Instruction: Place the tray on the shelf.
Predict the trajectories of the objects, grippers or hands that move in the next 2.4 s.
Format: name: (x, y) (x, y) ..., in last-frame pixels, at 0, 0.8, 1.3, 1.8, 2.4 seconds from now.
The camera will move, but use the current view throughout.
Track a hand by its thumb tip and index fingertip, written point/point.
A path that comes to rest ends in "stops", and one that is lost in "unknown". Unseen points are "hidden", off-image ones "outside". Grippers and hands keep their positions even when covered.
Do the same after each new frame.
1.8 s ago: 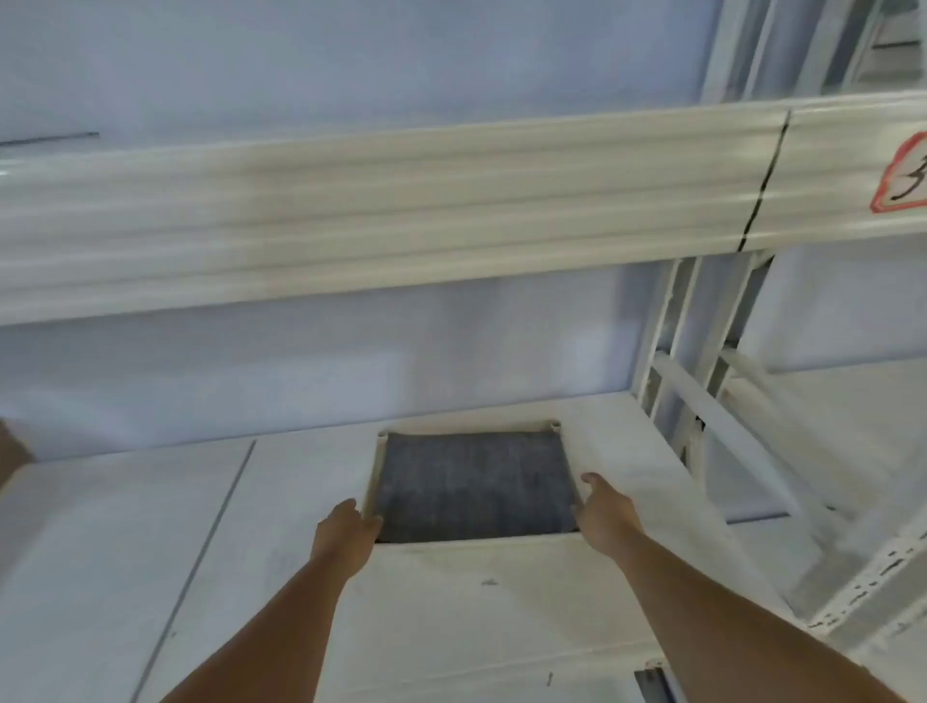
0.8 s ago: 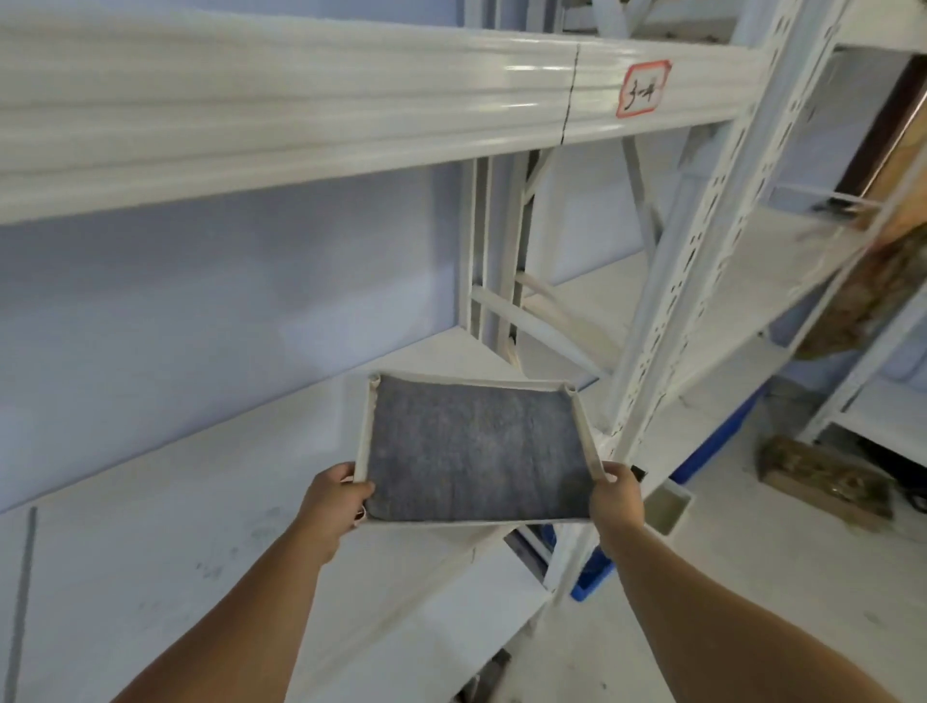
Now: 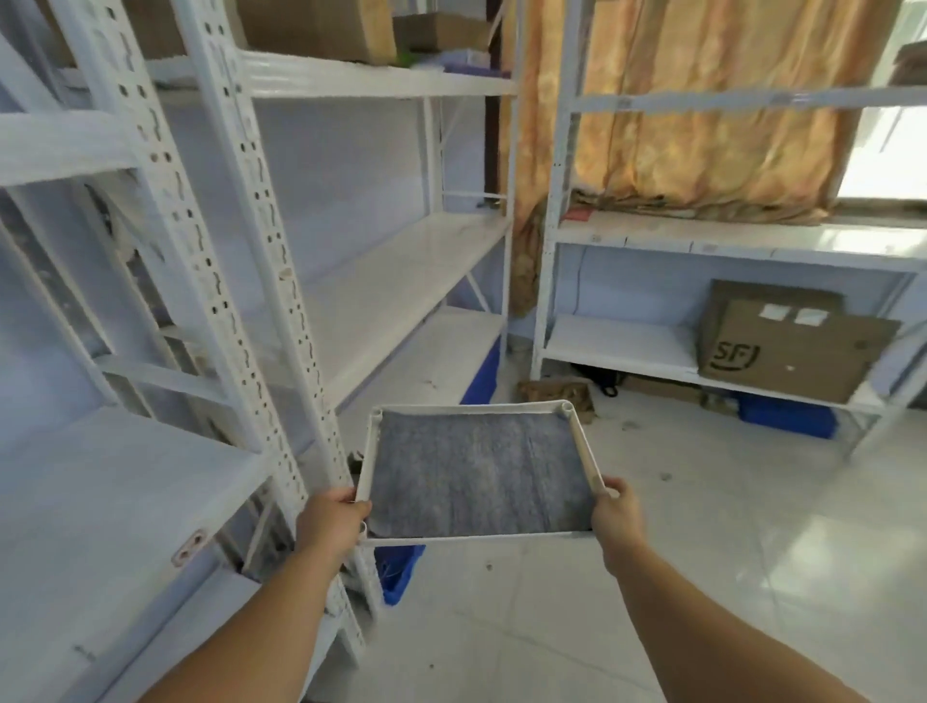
white tray with grey liner: (479, 473) (753, 389) (764, 308) (776, 265) (778, 233)
left hand: (368, 504)/(373, 508) (638, 391)/(631, 394) (669, 309)/(665, 315) (700, 260)/(689, 268) (716, 224)/(702, 237)
right hand: (604, 499)/(592, 480) (908, 419)/(896, 418) (889, 337)/(893, 337) (877, 279)/(871, 280) (852, 244)/(857, 244)

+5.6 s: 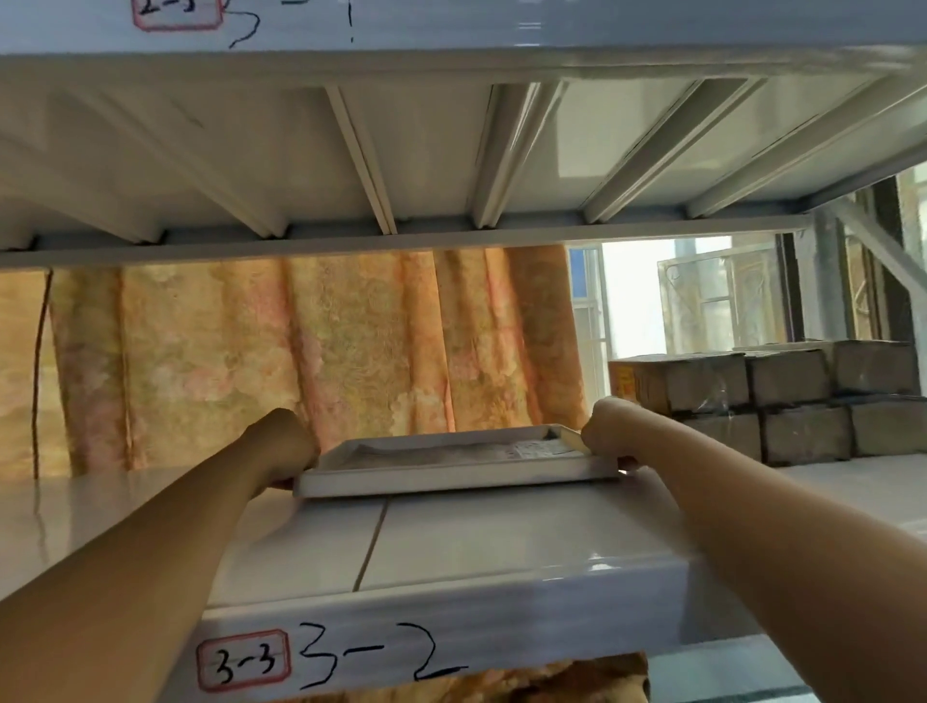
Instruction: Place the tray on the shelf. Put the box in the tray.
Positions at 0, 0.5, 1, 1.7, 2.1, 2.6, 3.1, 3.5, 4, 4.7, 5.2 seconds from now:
white tray with grey liner: (452, 459) (458, 470) (461, 471) (441, 482) stops
small brown cardboard box: (684, 381) (684, 381) (684, 381) (684, 381) (684, 381) (684, 381) (689, 384) (647, 361) (521, 383) (389, 452) (369, 463)
small brown cardboard box: (779, 374) (779, 374) (779, 374) (779, 374) (779, 374) (779, 374) (786, 382) (789, 374) (764, 359) (498, 403) (444, 446)
left hand: (302, 462)/(312, 467) (306, 478)/(322, 471) (326, 452)/(311, 475) (438, 385)/(450, 394) (586, 372)/(586, 371) (744, 330)/(670, 353) (739, 343)/(664, 347) (687, 314)/(615, 325) (556, 348)/(492, 344) (428, 409)/(377, 439) (414, 422)/(357, 455)

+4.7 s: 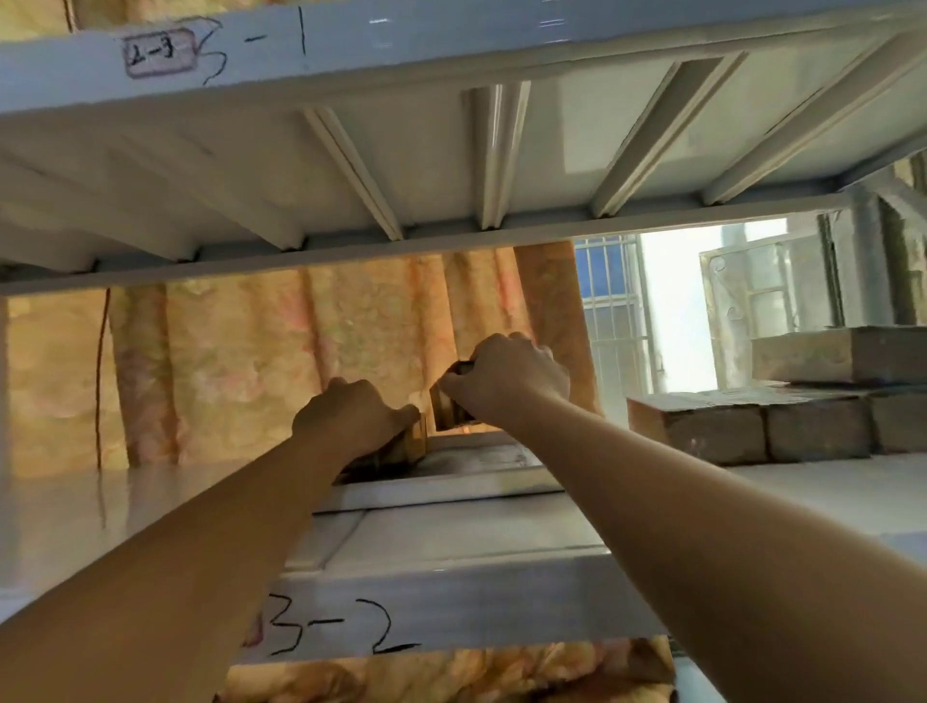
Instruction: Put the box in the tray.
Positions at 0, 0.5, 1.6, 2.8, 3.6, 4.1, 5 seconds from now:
small brown cardboard box: (380, 446) (359, 457) (356, 445) (357, 444) (355, 456) stops
small brown cardboard box: (478, 399) (430, 440) stops
small brown cardboard box: (847, 355) (847, 355) (847, 355) (847, 355) (847, 355) (847, 355) (821, 361)
left hand: (419, 406)/(370, 434) (405, 419)/(350, 449) (393, 458)/(362, 420) (402, 468)/(387, 412) (381, 378)/(395, 367) (593, 352)/(593, 359) (742, 385)/(657, 379)
right hand: (444, 375)/(477, 374) (402, 405)/(438, 408) (396, 429)/(429, 418) (422, 471)/(445, 402) (419, 365)/(442, 375) (658, 343)/(655, 327) (810, 372)/(839, 342)

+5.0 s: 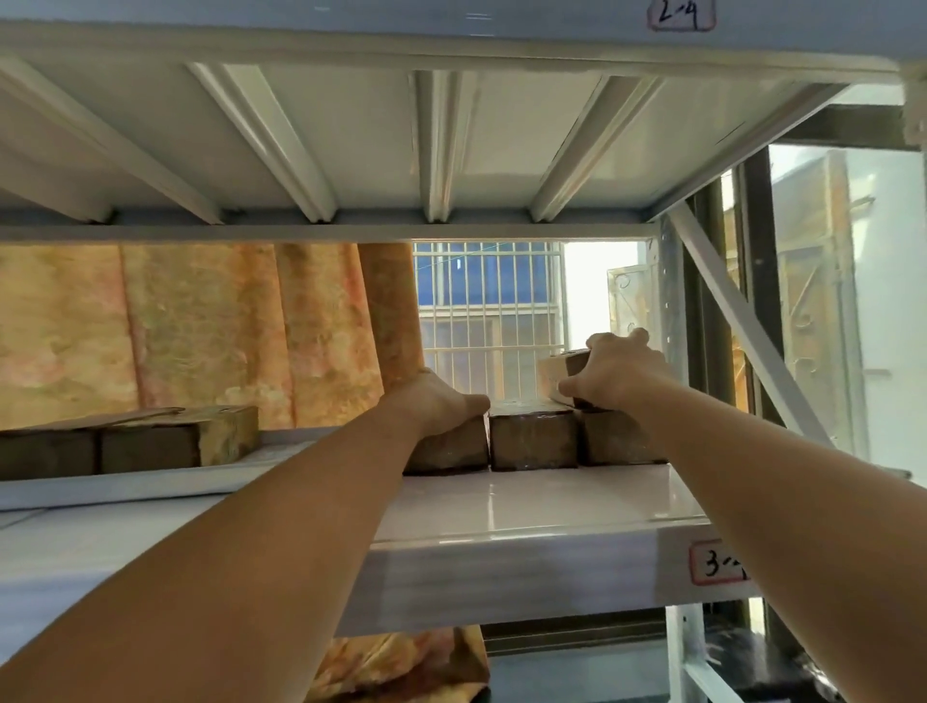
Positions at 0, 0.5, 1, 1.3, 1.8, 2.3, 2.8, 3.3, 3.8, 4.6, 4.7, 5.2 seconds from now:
small brown cardboard box: (587, 377) (458, 337) (331, 349) (280, 349) (269, 389) (266, 420) (261, 431) (266, 435) (285, 437) (264, 438) stops
small brown cardboard box: (446, 442) (371, 389) (230, 365) (218, 360) (159, 385) (159, 394) (162, 392) (168, 392) (157, 391) (164, 396) (164, 393) (149, 392)
left hand: (484, 395)/(429, 385) (356, 333)/(303, 320) (176, 303)/(193, 319) (201, 332)/(181, 308) (136, 365)/(118, 325) (123, 376)/(107, 355) (111, 375)/(95, 354) (113, 392)/(101, 352) (110, 388)/(91, 353) (108, 389)/(91, 359) (102, 384)/(87, 342) (74, 387)/(103, 369)
right hand: (553, 386)/(591, 359) (409, 346)/(462, 314) (263, 347)/(326, 335) (202, 335)/(279, 341) (198, 385)/(263, 374) (202, 405)/(269, 411) (194, 405)/(272, 403) (237, 404)/(239, 436) (263, 413)/(280, 407) (237, 405)/(259, 421) (228, 397)/(263, 399) (239, 377)/(242, 388)

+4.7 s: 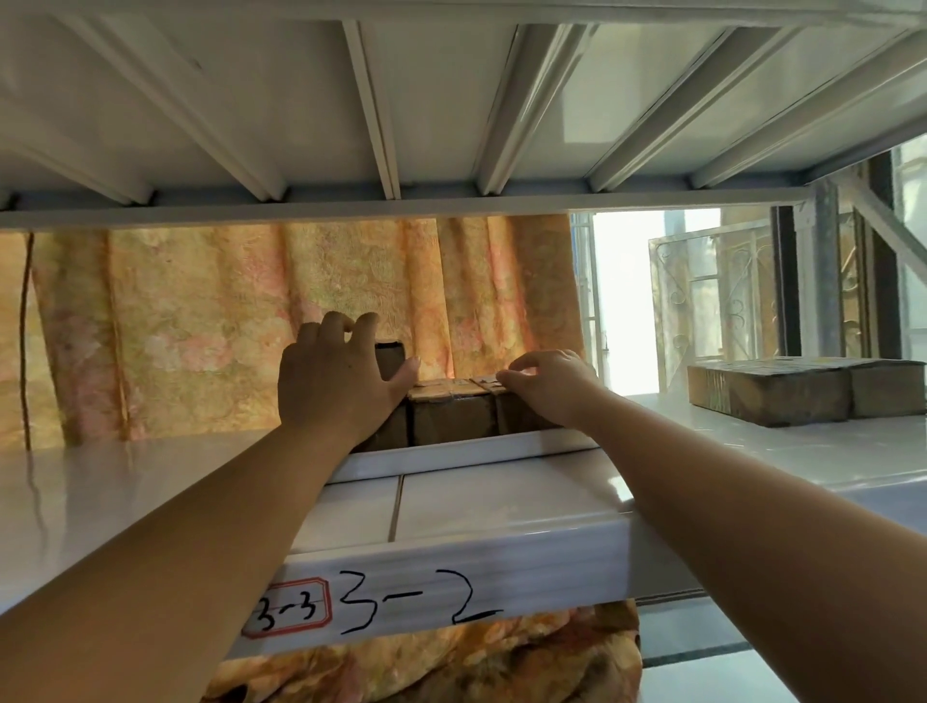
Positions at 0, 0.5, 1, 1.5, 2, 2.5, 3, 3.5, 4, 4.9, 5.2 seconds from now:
small brown cardboard box: (365, 370) (345, 372) (325, 374) stops
small brown cardboard box: (772, 391) (772, 391) (772, 391) (772, 391) (757, 399) (791, 355) (812, 349) (805, 331) (810, 335) (667, 301) (519, 309)
small brown cardboard box: (886, 387) (886, 387) (886, 387) (886, 387) (886, 390) (885, 389) (869, 386) (880, 344) (885, 328) (804, 296) (671, 280)
left hand: (412, 358)/(371, 318) (393, 362)/(404, 343) (622, 320)/(615, 334) (833, 345)/(776, 339) (800, 359)/(735, 374) (819, 313)/(748, 305) (832, 319)/(765, 311) (852, 345)/(772, 303) (857, 344)/(766, 310) (707, 299)/(649, 282) (560, 311)/(514, 285)
right hand: (500, 368)/(509, 370) (533, 346)/(520, 358) (683, 319)/(673, 328) (858, 348)/(836, 340) (829, 350)/(835, 379) (834, 381)/(814, 359) (824, 392)/(824, 353) (854, 339)/(864, 315) (854, 335)/(864, 295) (770, 290)/(769, 257) (640, 276)/(641, 240)

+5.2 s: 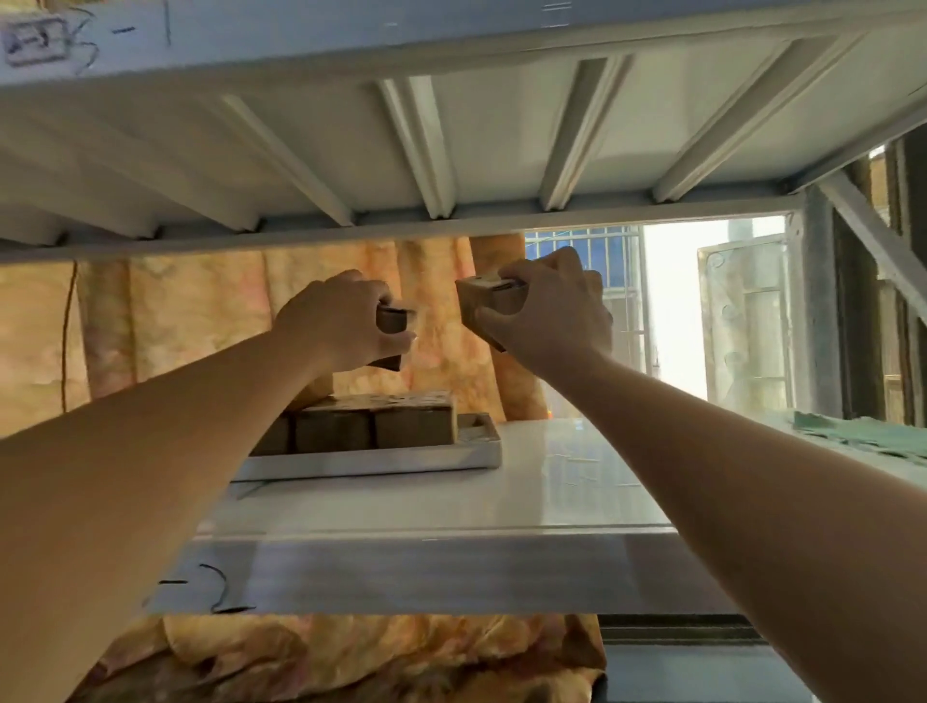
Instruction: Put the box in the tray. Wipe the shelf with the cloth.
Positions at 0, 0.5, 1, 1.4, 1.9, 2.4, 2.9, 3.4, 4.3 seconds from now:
small brown cardboard box: (380, 333) (343, 377) stops
small brown cardboard box: (497, 309) (428, 355) (414, 377) (413, 378) (419, 380) (421, 378) (421, 377) (411, 375) (411, 375)
left hand: (418, 335)/(391, 310) (387, 378)/(356, 354) (384, 382)/(354, 355) (352, 364)/(330, 358) (372, 388)/(359, 346) (364, 374)/(366, 339) (359, 370)/(371, 344) (532, 378)/(549, 399) (688, 399)/(712, 409)
right hand: (482, 304)/(502, 267) (397, 345)/(428, 325) (377, 347)/(405, 335) (391, 338)/(414, 329) (398, 339)/(416, 339) (413, 328)/(432, 330) (430, 379)/(437, 339) (629, 399)/(634, 403) (872, 443)/(848, 443)

